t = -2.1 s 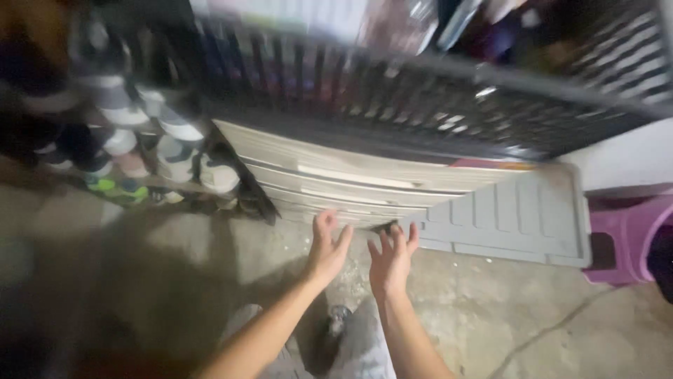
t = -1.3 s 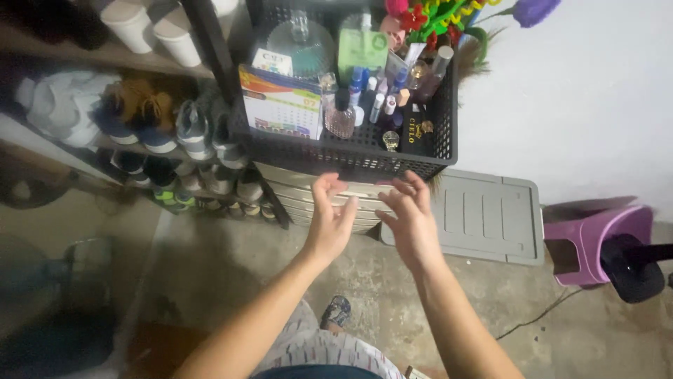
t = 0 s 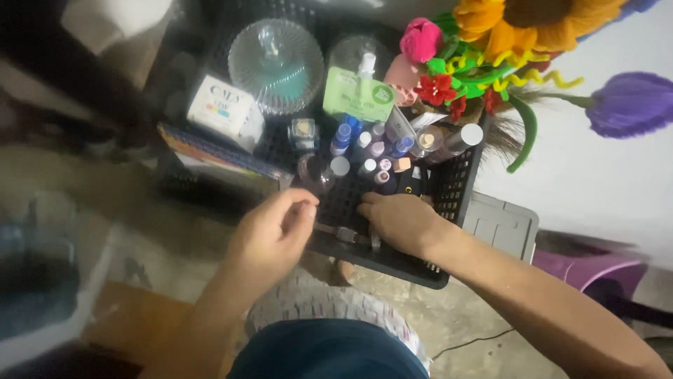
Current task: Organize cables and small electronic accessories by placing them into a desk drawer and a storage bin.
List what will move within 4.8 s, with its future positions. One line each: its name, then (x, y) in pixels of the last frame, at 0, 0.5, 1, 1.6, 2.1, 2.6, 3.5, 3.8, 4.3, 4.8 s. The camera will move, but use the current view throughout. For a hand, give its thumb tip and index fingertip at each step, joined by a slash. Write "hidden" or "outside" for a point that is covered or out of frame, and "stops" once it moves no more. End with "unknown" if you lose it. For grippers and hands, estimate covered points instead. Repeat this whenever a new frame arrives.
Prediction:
gold and silver metal wristwatch: (375, 240) (375, 230) (375, 217) (336, 182) (331, 186) (345, 189) (370, 216) (370, 219) (375, 220) (377, 221)
brown strap wristwatch: (345, 234) (345, 234) hidden hidden hidden (384, 215) (410, 204) (406, 196) stops
left hand: (314, 209)/(313, 197) (323, 218)/(323, 201) (365, 239)/(362, 214) (328, 207)/(332, 200) (322, 210)/(326, 201) (339, 210)/(335, 205) (369, 229)/(356, 231) (367, 231)/(352, 233) (372, 230)/(359, 231) (373, 233)/(358, 233)
right hand: (379, 222)/(367, 213) (371, 227)/(372, 215) (373, 233)/(366, 204) (336, 237)/(326, 229) (326, 232)/(321, 231) (389, 229)/(385, 224) (411, 207)/(425, 211) (413, 192)/(419, 197) (411, 219)/(421, 217) (410, 199)/(424, 185)

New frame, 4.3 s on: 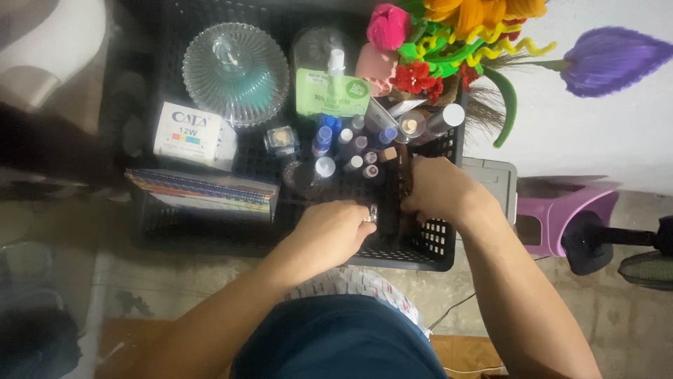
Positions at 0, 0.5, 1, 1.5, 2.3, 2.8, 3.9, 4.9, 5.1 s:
gold and silver metal wristwatch: (372, 215) (375, 215) (377, 210) (400, 186) (392, 179) (391, 178) hidden (397, 173) (397, 173)
brown strap wristwatch: (406, 189) (406, 194) (404, 203) stops
white CATA light bulb box: (193, 135) (193, 135) (193, 135) (193, 135) (193, 135) (193, 135) (193, 135) (183, 91) (227, 95)
left hand: (373, 227)/(360, 229) (374, 230)/(359, 232) (378, 225)/(366, 226) (401, 215)/(391, 212) (392, 217)/(377, 204) (383, 223)/(376, 220) (214, 223)/(201, 226) (149, 229)/(131, 190) (140, 241)/(111, 191)
right hand: (407, 207)/(417, 202) (403, 188)/(414, 170) (425, 179)/(420, 167) (401, 182)/(401, 175) (419, 168)/(416, 164) (391, 188)/(409, 176) (304, 191)/(313, 143) (180, 143)/(152, 58) (221, 180)/(196, 78)

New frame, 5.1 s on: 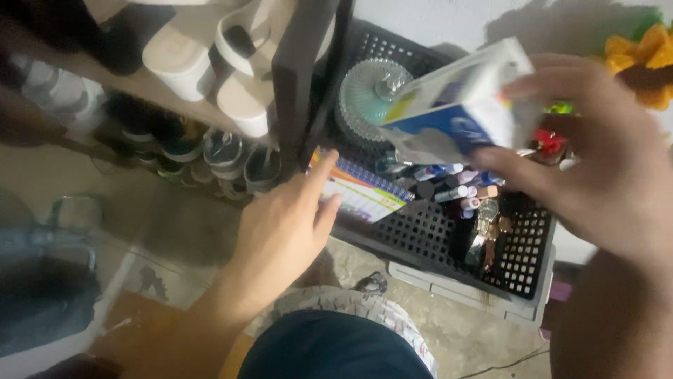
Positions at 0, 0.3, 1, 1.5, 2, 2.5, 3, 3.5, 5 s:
white CATA light bulb box: (457, 107) (473, 205) (373, 371) (307, 316) (309, 282) (309, 259) (308, 260) (307, 253) (340, 260)
teal plastic drawer with cream front: hidden hidden hidden (327, 250) (327, 250) (327, 250) (323, 248) (324, 254) (322, 265)
left hand: (337, 200)/(334, 155) (355, 255)/(347, 197) outside (299, 343)/(287, 318) (307, 296)/(300, 280) (303, 268)/(302, 253) (303, 268)/(305, 254) (300, 259)/(305, 248) (329, 271)/(341, 251)
right hand: (482, 159)/(513, 89) (505, 288)/(521, 215) outside (324, 352)/(344, 318) (347, 288)/(358, 275) (336, 254)/(335, 250) (337, 242)/(334, 240) (333, 248)/(327, 247) (342, 266)/(349, 264)

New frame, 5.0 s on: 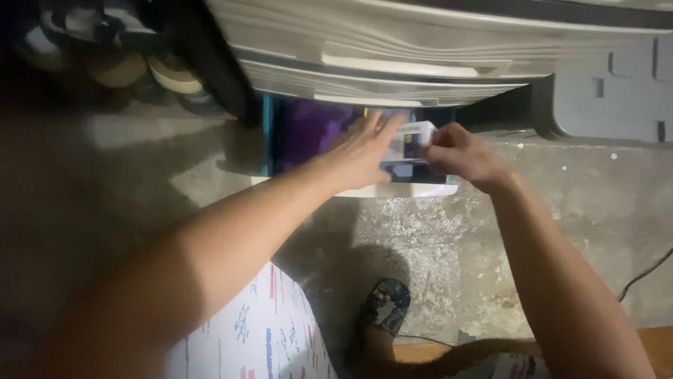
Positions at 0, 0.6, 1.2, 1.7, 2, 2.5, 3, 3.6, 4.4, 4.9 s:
white CATA light bulb box: (408, 142) (398, 168) (398, 168) hidden hidden hidden hidden hidden hidden hidden
teal plastic drawer with cream front: (355, 177) (355, 177) (363, 178) (368, 124) (382, 125) hidden hidden hidden hidden hidden
left hand: (391, 182)/(411, 110) (353, 209)/(345, 194) (354, 225)/(335, 217) (344, 165)/(331, 121) (344, 159)/(335, 114) (505, 208)/(474, 112) unknown
right hand: (421, 155)/(432, 147) (417, 171)/(430, 164) (396, 213)/(413, 215) (391, 150)/(402, 115) (396, 153)/(407, 111) (588, 171)/(669, 37) unknown

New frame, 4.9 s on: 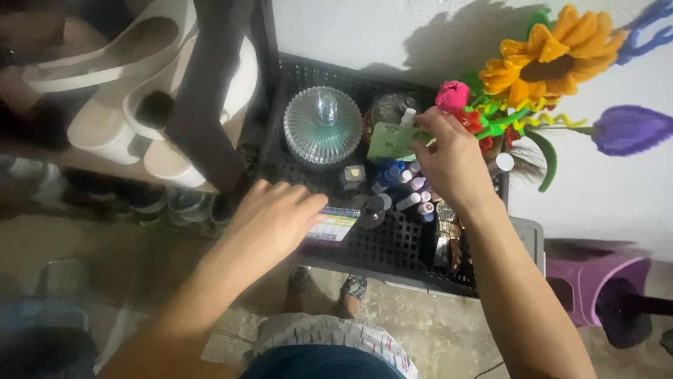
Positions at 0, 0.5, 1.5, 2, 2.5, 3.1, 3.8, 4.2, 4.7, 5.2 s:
small square glass perfume bottle: (354, 175) (352, 174) (361, 161) (361, 161) (361, 161) (361, 161) hidden hidden hidden hidden
round pink perfume bottle: (371, 210) (371, 210) (362, 209) (352, 192) (347, 183) hidden hidden hidden hidden hidden
left hand: (319, 221)/(320, 204) (327, 221)/(326, 198) (322, 226)/(319, 209) (322, 228)/(321, 205) (323, 228)/(318, 208) (383, 239)/(395, 202) outside outside outside outside
right hand: (415, 144)/(417, 121) (351, 174)/(361, 165) (373, 209)/(375, 176) (354, 193)/(358, 183) (356, 180)/(358, 172) (416, 234)/(427, 190) outside outside outside outside

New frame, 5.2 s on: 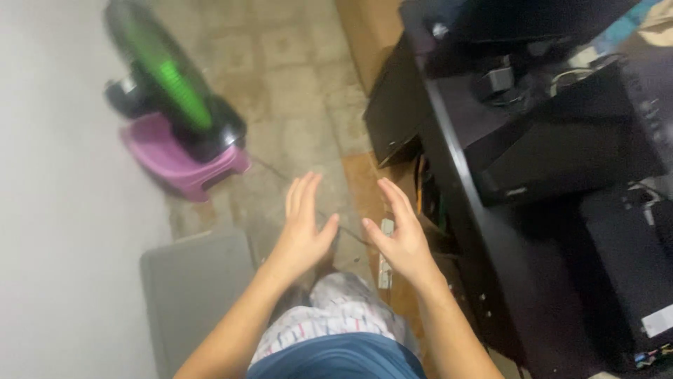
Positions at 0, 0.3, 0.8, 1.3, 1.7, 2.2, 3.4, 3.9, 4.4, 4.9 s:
small purple and white packet: hidden outside outside outside outside (518, 69) (376, 41) (384, 78) (375, 89) (378, 77)
dark desk drawer: (391, 121) (391, 121) (391, 121) (391, 121) (391, 121) (391, 121) (391, 121) (391, 121) (408, 121) (402, 125)
left hand: (334, 219)/(316, 176) (364, 137)/(351, 92) (456, 59)/(473, 22) (537, 67)/(565, 32) (541, 70)/(570, 37) (526, 55)/(537, 43) (380, 24)/(386, 29) (385, 66)/(390, 68) (376, 78)/(382, 81) (379, 64)/(381, 63)
right hand: (365, 223)/(381, 181) (401, 135)/(416, 98) (574, 68)/(600, 59) outside outside (555, 61)/(549, 61) (407, 57)/(407, 56) (407, 101)/(402, 96) (414, 116)/(416, 107) (398, 121)/(398, 111)

